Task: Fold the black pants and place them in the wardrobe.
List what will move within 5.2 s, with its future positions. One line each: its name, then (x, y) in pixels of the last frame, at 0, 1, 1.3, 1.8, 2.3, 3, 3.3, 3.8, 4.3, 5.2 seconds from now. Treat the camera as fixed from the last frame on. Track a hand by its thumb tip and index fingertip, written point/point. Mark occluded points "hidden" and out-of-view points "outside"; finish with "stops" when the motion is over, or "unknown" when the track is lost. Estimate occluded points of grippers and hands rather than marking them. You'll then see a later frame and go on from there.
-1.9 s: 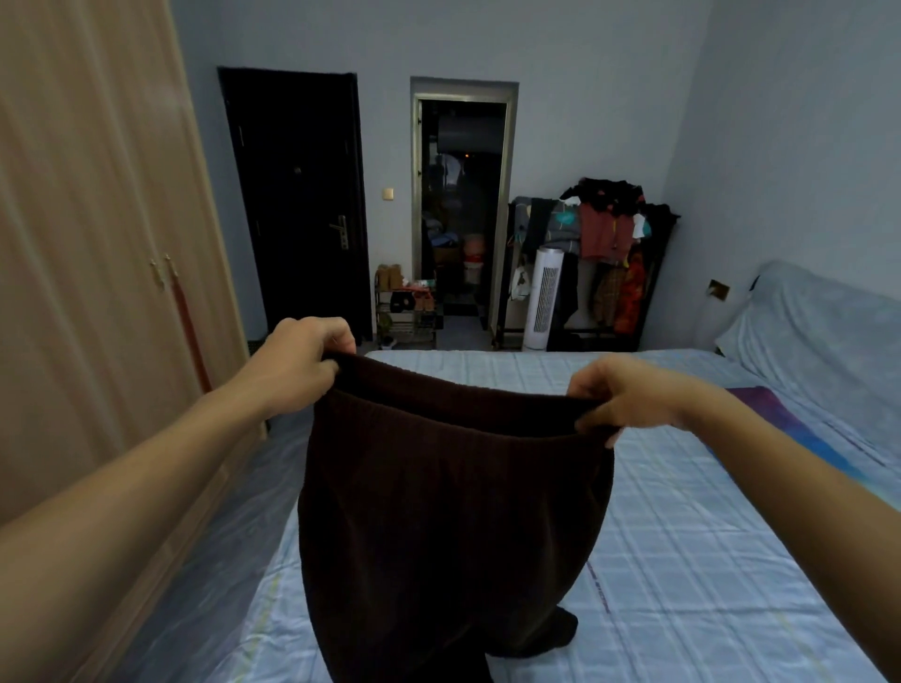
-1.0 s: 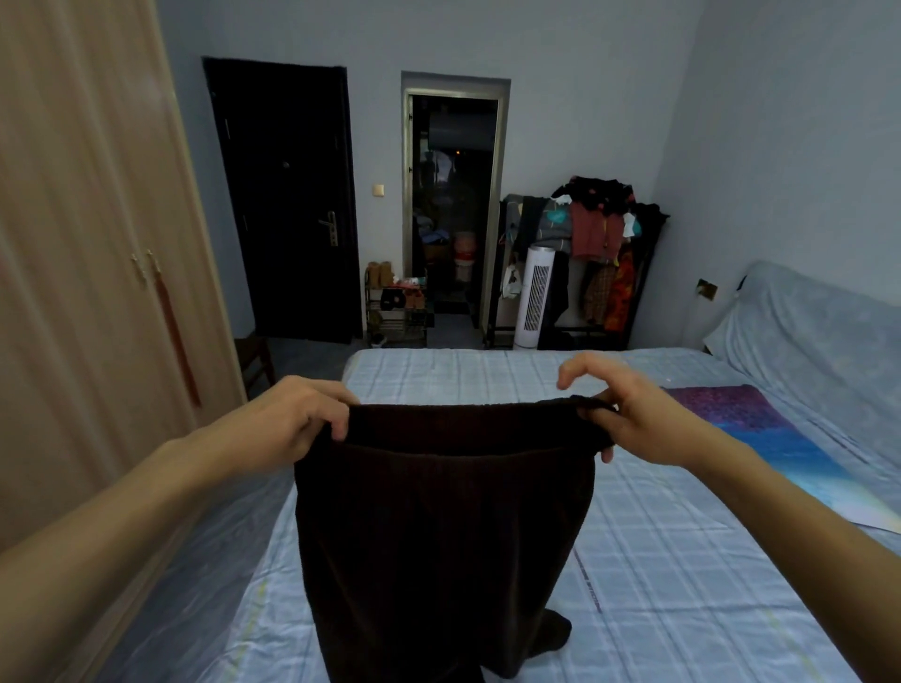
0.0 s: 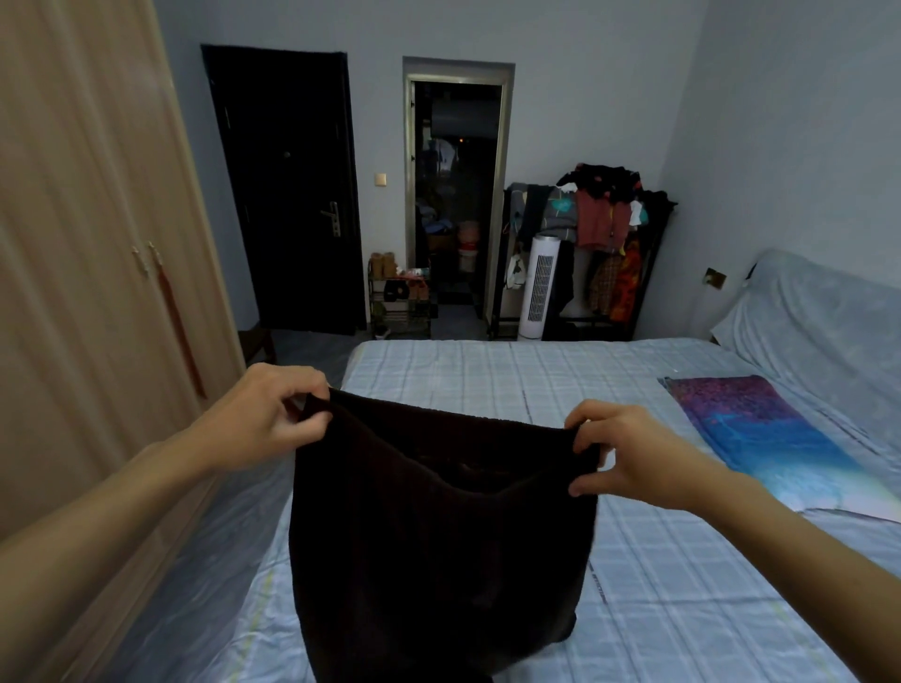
black pants: (439, 542) (429, 546) (426, 551) (426, 514) (430, 552) (445, 572) (452, 584) (456, 601) (447, 586) (508, 600)
left hand: (329, 412)/(317, 419) (305, 421)/(315, 411) (303, 434)/(307, 423) (374, 379)/(361, 386) (439, 405)/(424, 415) (388, 514)/(402, 449) (395, 546)/(408, 475) (403, 589)/(438, 500) (396, 513)/(375, 495) (446, 519)/(450, 485)
right hand: (568, 495)/(578, 470) (557, 444)/(590, 431) (543, 458)/(542, 442) (481, 383)/(492, 392) (448, 408)/(458, 418) (467, 472)/(457, 439) (483, 476)/(469, 445) (483, 497)/(467, 463) (508, 486)/(497, 462) (554, 491)/(551, 471)

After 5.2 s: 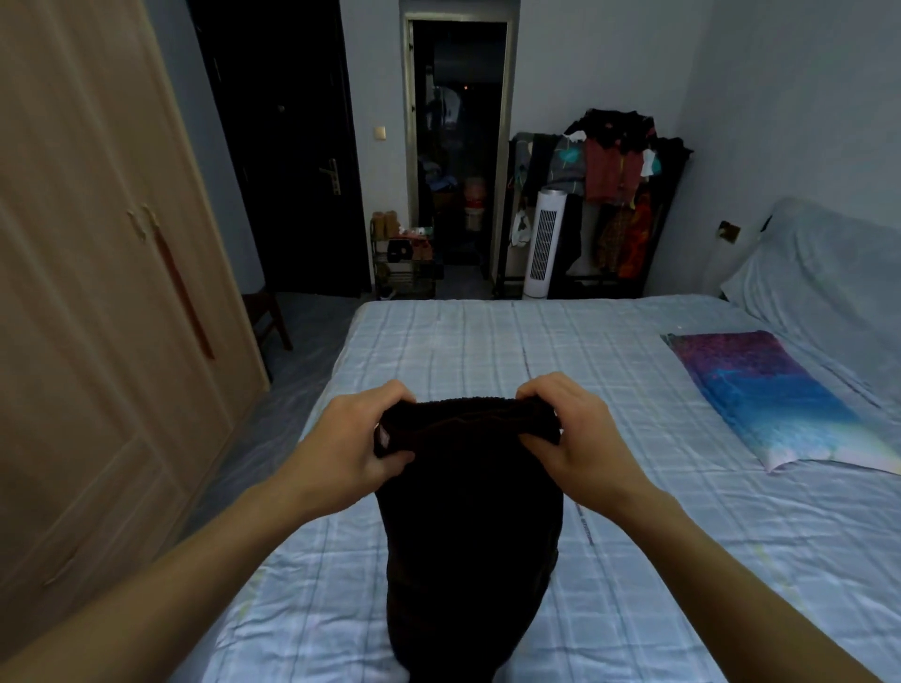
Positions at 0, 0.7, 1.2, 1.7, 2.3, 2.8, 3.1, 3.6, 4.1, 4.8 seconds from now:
black pants: (469, 528) (480, 428) hidden (10, 617) (471, 213) (506, 121) (478, 312) outside outside (454, 548)
left hand: (413, 457)/(416, 425) (344, 163)/(307, 44) unknown
right hand: (520, 431)/(515, 412) (612, 96)/outside unknown

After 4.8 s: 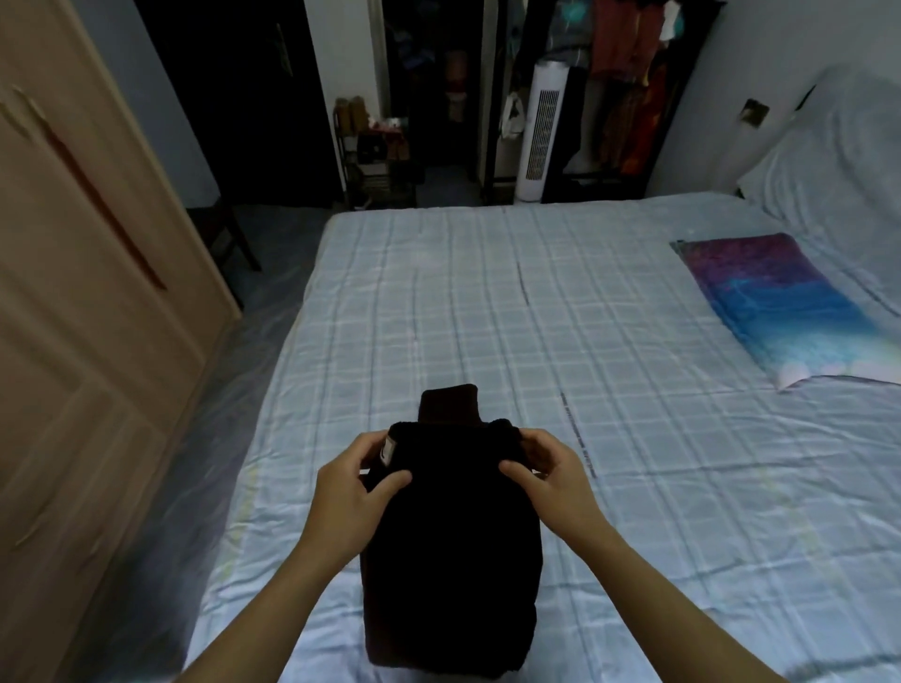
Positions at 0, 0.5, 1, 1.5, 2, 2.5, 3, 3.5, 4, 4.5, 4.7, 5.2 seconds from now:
black pants: (450, 542) (440, 449) (453, 458) (452, 457) (448, 468) (445, 472) (444, 487) (445, 488) (445, 493) (445, 464) (441, 438) (449, 404)
left hand: (408, 472)/(405, 441) (415, 385)/(413, 369) (433, 399)/(428, 396) (443, 432)/(436, 436) (433, 420)/(407, 406) (437, 465)/(433, 442) (430, 538)/(426, 506) (428, 553)/(423, 519) (411, 623)/(429, 552) (417, 531)/(428, 493) (414, 460)/(414, 429) (434, 382)/(433, 365)
right hand: (503, 464)/(504, 436) (481, 387)/(485, 375) (484, 405)/(489, 405) (470, 426)/(470, 439) (476, 405)/(488, 406) (449, 471)/(457, 444) (445, 542)/(455, 510) (447, 554)/(456, 518) (467, 616)/(464, 553) (471, 532)/(465, 495) (474, 460)/(473, 436) (471, 369)/(473, 360)

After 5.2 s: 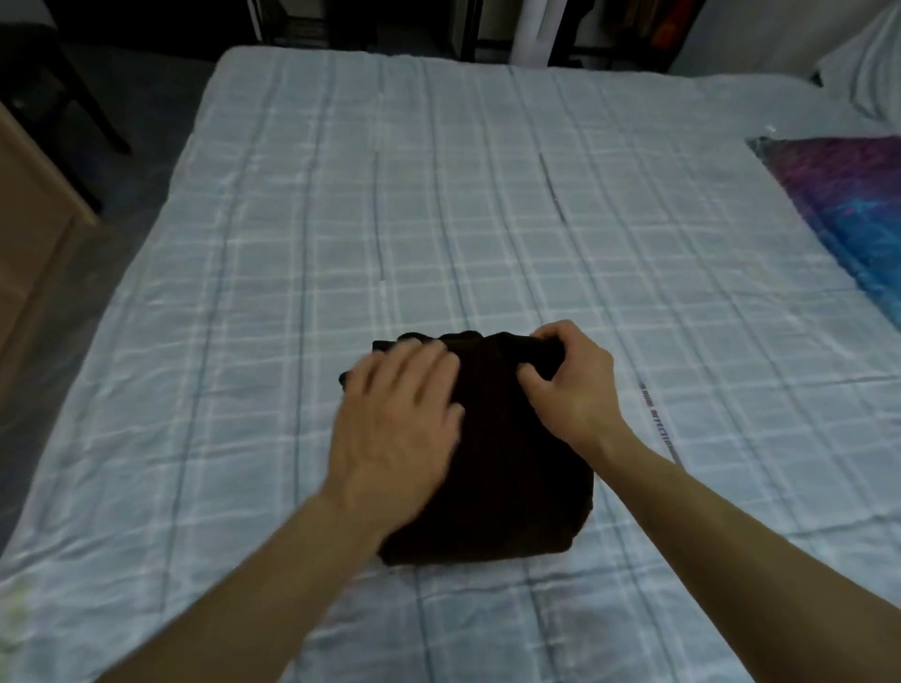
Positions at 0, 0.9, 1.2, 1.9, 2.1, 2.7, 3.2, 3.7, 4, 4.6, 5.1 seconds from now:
black pants: (481, 451) (459, 440) (455, 439) (461, 432) (462, 428) (482, 429) hidden hidden hidden hidden hidden
left hand: (448, 402)/(441, 357) (458, 381)/(451, 345) (461, 552)/(442, 435) (403, 513)/(453, 446) (402, 486)/(448, 442) (391, 544)/(440, 439) unknown
right hand: (525, 364)/(529, 345) (463, 397)/(475, 354) (467, 399)/(479, 353) (485, 527)/(491, 432) (487, 513)/(488, 434) (550, 548)/(550, 415) unknown

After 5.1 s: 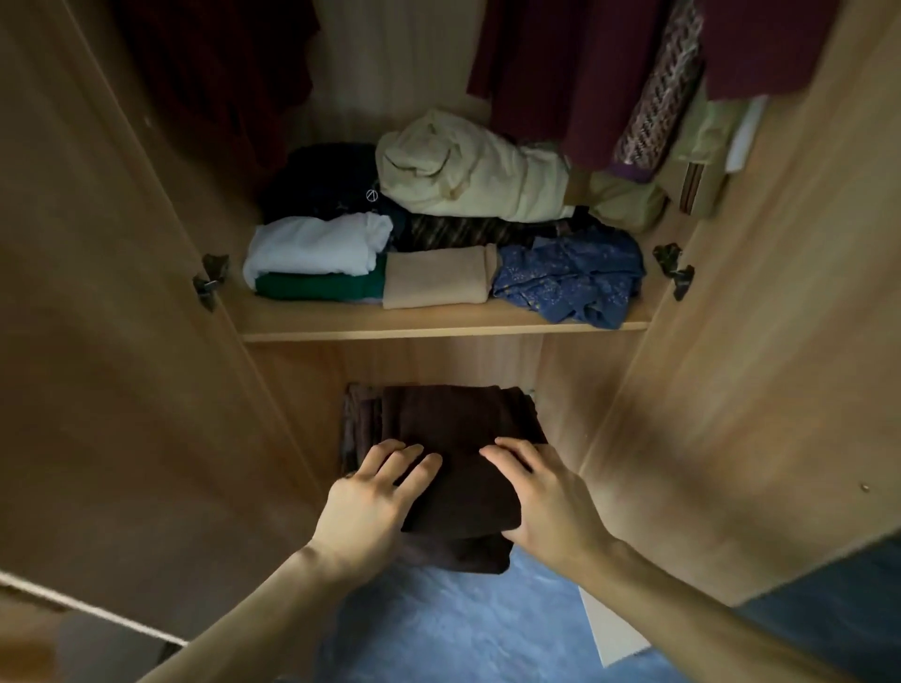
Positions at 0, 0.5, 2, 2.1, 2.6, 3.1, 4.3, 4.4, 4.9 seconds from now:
black pants: (450, 472) (446, 420) (485, 443) (483, 444) (483, 442) (488, 450) stops
left hand: (404, 513)/(432, 466) (411, 447)/(431, 405) (472, 484)/(475, 458) (478, 471)/(474, 452) (477, 451)/(473, 432) (467, 452)/(464, 437) (371, 463)/(366, 451) (349, 484)/(348, 469) (411, 526)/(409, 490)
right hand: (504, 529)/(483, 456) (474, 438)/(461, 394) (488, 482)/(490, 452) (483, 469)/(488, 450) (482, 448)/(487, 430) (481, 448)/(485, 430) (463, 452)/(470, 419) (460, 484)/(470, 442) (588, 581)/(597, 494)

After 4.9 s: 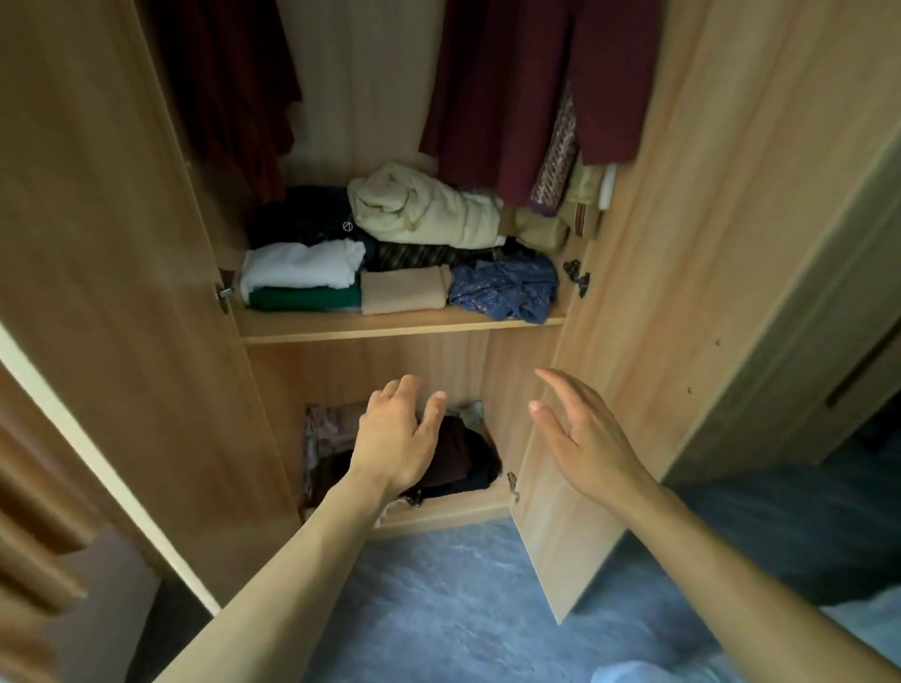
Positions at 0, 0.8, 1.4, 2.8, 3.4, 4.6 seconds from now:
light wooden wardrobe door: (711, 268) (824, 212) (776, 178) (569, 136) (546, 128) (548, 124)
left hand: (438, 391)/(427, 389) (725, 304)/(695, 292) (714, 296)/(687, 276) (491, 217)/(468, 204) (463, 199)/(434, 198) (467, 214)/(440, 194)
right hand: (536, 400)/(537, 367) (813, 290)/(874, 223) (767, 281)/(778, 228) (483, 211)/(521, 133) (454, 203)/(488, 131) (478, 182)/(490, 141)

